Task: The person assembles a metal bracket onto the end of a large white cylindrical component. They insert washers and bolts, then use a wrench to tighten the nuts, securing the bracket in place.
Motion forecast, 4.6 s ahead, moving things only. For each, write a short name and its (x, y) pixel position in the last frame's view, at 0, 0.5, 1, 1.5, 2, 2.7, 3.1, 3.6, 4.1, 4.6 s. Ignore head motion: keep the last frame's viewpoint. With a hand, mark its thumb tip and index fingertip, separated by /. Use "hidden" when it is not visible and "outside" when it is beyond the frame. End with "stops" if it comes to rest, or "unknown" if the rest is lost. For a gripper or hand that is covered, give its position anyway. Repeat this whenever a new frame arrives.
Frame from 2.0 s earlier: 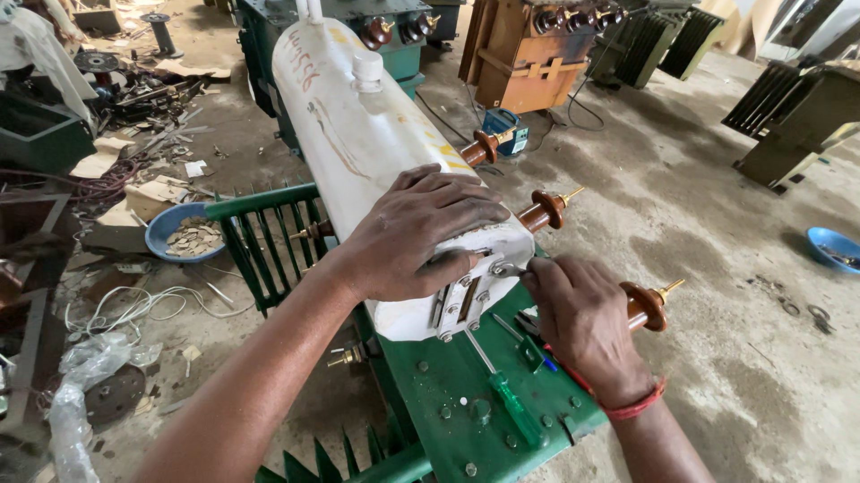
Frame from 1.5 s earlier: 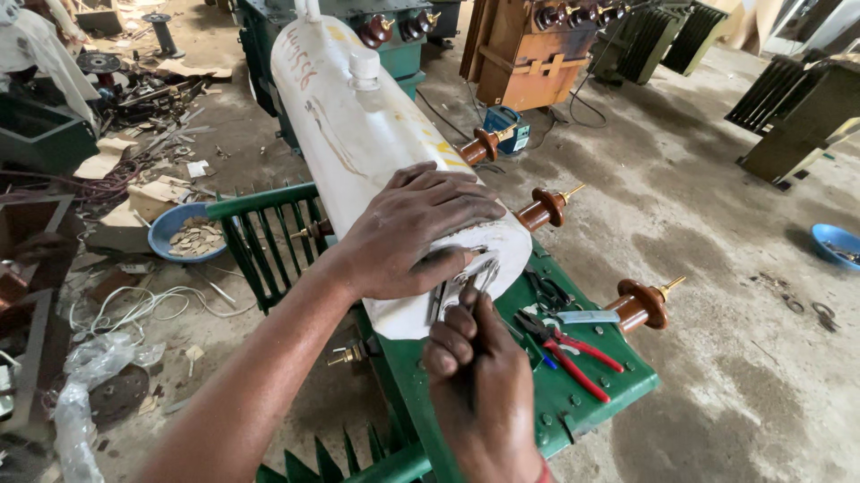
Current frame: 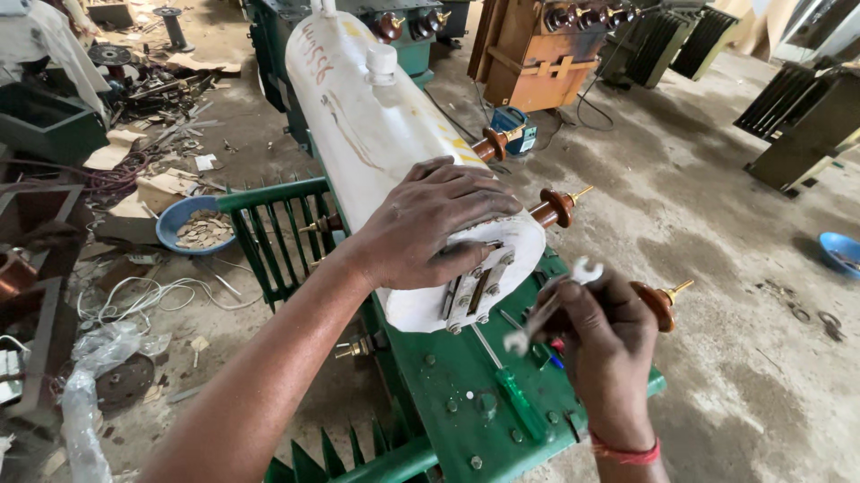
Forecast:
steel open-ended wrench: (551, 306) (535, 271) (527, 273) (497, 312) (500, 233) (440, 320) (519, 268) (491, 308) (520, 231) (520, 268)
left hand: (480, 253)/(512, 203) (470, 271)/(517, 204) (483, 281)/(512, 200) (483, 282)/(514, 201) (468, 216)/(506, 198) (472, 244)/(504, 203) (485, 283)/(505, 201) (484, 269)/(499, 203) (486, 260)/(510, 196) (487, 276)/(505, 200)
right hand: (567, 288)/(563, 282) (564, 269)/(575, 254) (548, 279)/(560, 273) (503, 316)/(513, 300) (497, 215)/(512, 215) (406, 354)/(418, 338) (541, 233)/(540, 254) (491, 316)/(509, 300) (544, 164)/(554, 193) (538, 275)/(543, 257)

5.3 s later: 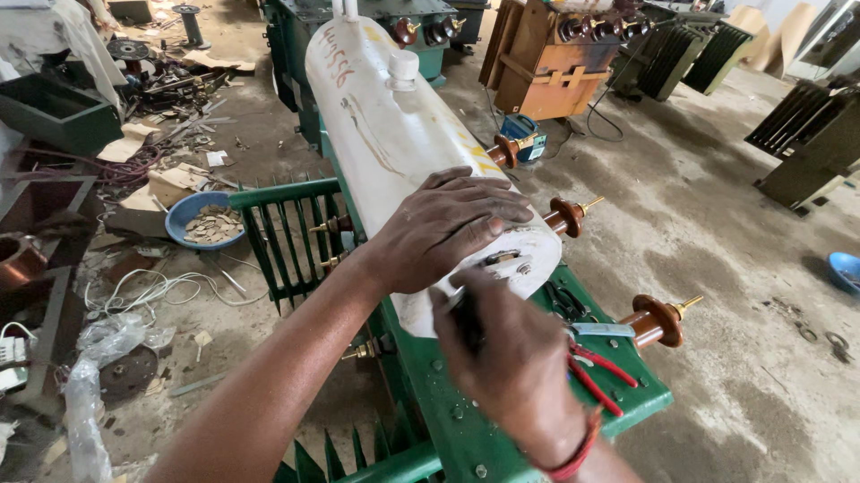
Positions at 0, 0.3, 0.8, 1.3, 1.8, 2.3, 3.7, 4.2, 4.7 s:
steel open-ended wrench: (454, 293) (539, 280) (445, 315) (549, 391) (554, 280) (509, 304) (535, 320) (520, 318) (531, 328)
left hand: (499, 228)/(526, 217) (497, 227)/(523, 214) (493, 226)/(518, 215) (496, 230)/(522, 217) (497, 233)/(519, 221) (498, 234)/(520, 217) (497, 258)/(523, 220) stops
right hand: (442, 302)/(467, 279) (578, 265)/(568, 276) (446, 333)/(414, 350) (559, 376)/(562, 374) (575, 285)/(570, 277) (520, 315)/(507, 328) (530, 315)/(539, 311) (514, 302)/(510, 326) (532, 324)/(531, 313)

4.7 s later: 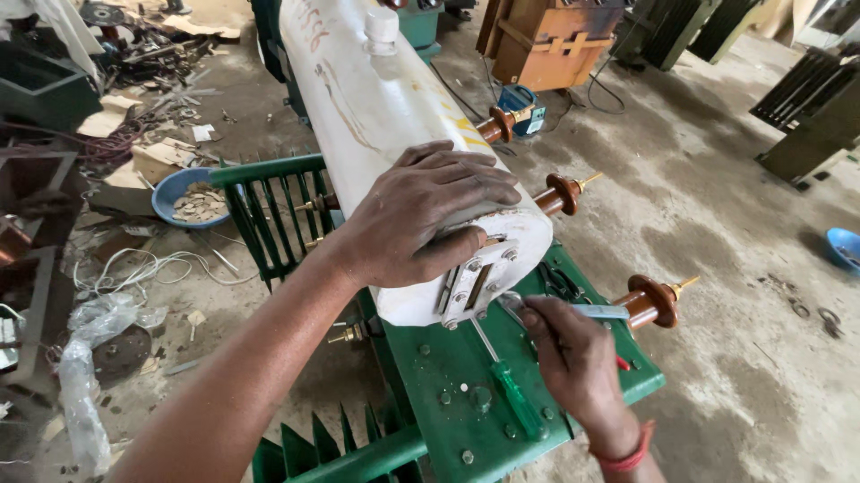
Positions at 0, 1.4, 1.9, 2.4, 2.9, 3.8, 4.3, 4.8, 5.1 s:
steel open-ended wrench: (521, 314) (500, 308) (491, 307) (457, 326) (485, 314) (481, 313) (485, 306) (476, 339) (490, 294)
right hand: (522, 310)/(521, 298) (501, 292)/(481, 316) (496, 314)/(502, 310) (464, 322)/(435, 339) (491, 322)/(494, 314) (483, 315)/(496, 307) (492, 304)/(500, 303) (478, 342)/(470, 338) (511, 307)/(517, 296)

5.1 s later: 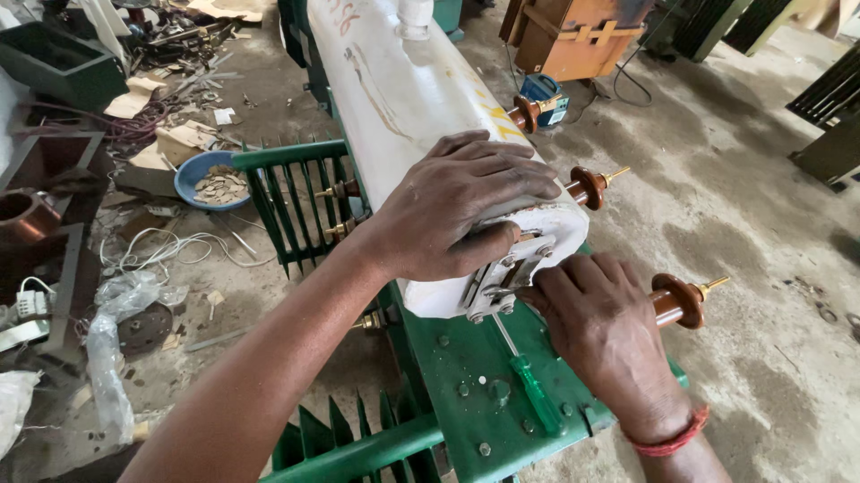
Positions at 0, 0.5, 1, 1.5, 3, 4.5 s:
steel open-ended wrench: (516, 291) (448, 334) (522, 293) (452, 330) (501, 326) (518, 320)
right hand: (538, 305)/(545, 294) (477, 338)/(450, 351) (536, 306)/(548, 300) (472, 347)/(442, 368) (514, 334)/(517, 331) (497, 314)/(498, 331)

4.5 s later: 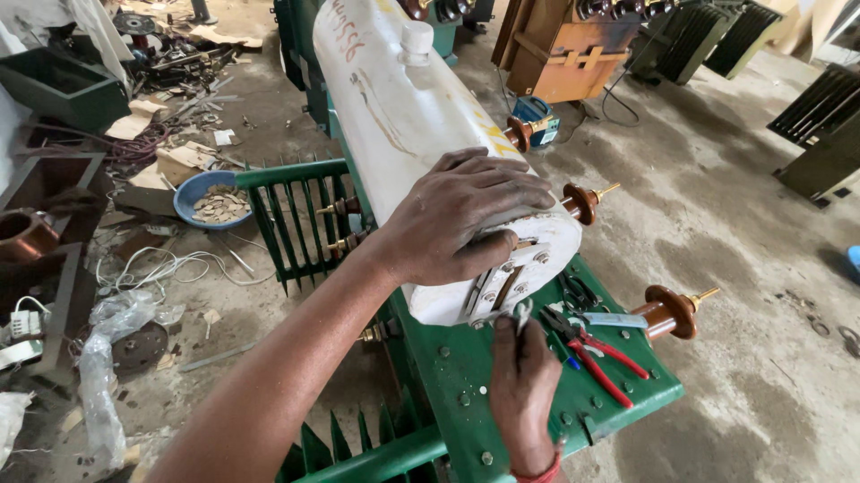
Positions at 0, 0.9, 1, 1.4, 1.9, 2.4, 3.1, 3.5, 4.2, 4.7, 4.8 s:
steel open-ended wrench: (519, 325) (503, 338) (500, 332) (500, 320) (443, 387) (501, 322) (501, 323) (471, 341) (503, 320) (436, 373) (457, 378)
right hand: (499, 319)/(500, 336) (510, 354)/(511, 337) (508, 346)/(510, 333) (513, 337)/(520, 328) (445, 378)/(433, 383) (513, 333)/(528, 331) (511, 338)/(513, 327) (470, 337)/(456, 346) (512, 331)/(529, 331) (438, 385)/(420, 398) (465, 372)/(454, 376)

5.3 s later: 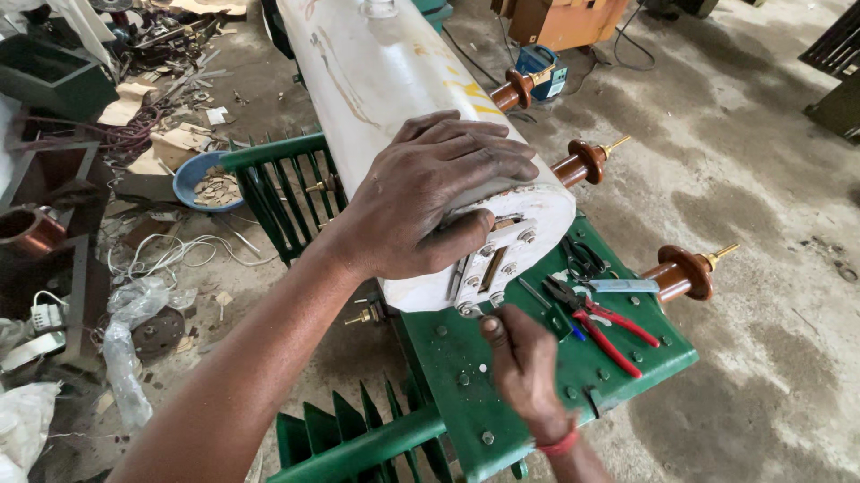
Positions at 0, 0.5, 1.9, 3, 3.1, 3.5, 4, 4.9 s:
steel open-ended wrench: (484, 318) (504, 336) (508, 293) (495, 315) (470, 322) (514, 300) (508, 287) (511, 290)
right hand: (476, 306)/(479, 324) (501, 340)/(500, 331) (506, 297)/(510, 291) (494, 298)/(479, 306) (486, 325)/(464, 334) (532, 316)/(522, 301) (540, 309)/(529, 296) (527, 305)/(529, 295)

